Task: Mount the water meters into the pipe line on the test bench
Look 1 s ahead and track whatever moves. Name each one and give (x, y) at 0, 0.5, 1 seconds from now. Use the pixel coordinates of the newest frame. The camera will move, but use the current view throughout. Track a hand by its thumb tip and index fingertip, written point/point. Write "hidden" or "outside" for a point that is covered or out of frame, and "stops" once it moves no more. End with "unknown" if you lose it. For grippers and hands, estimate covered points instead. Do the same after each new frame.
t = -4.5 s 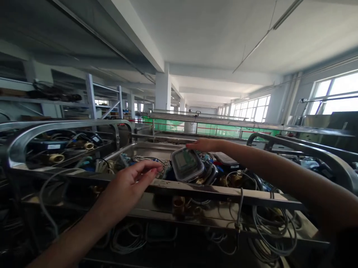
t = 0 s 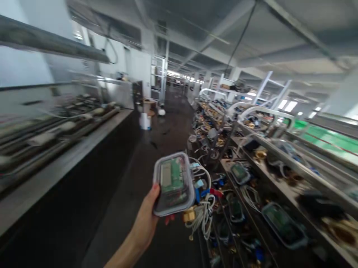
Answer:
water meter with clear lid: (173, 184) (32, 241) outside

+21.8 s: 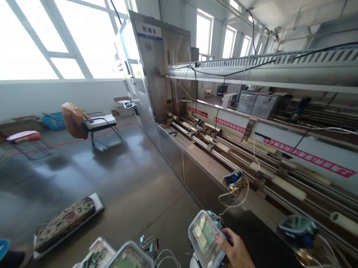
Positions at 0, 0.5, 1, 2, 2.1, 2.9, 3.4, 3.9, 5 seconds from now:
water meter with clear lid: (206, 237) (183, 163) (192, 150) (188, 144) stops
water meter with clear lid and coiled cable: hidden hidden (123, 141) (161, 113) (161, 111) (175, 114) stops
right hand: (219, 236)/(218, 239) (185, 158)/(187, 164) (191, 146)/(196, 153) (169, 109)/(167, 112) (169, 109)/(166, 112) (177, 115)/(175, 116) (178, 116)/(177, 118) (181, 117)/(183, 120) (191, 129)/(192, 132)

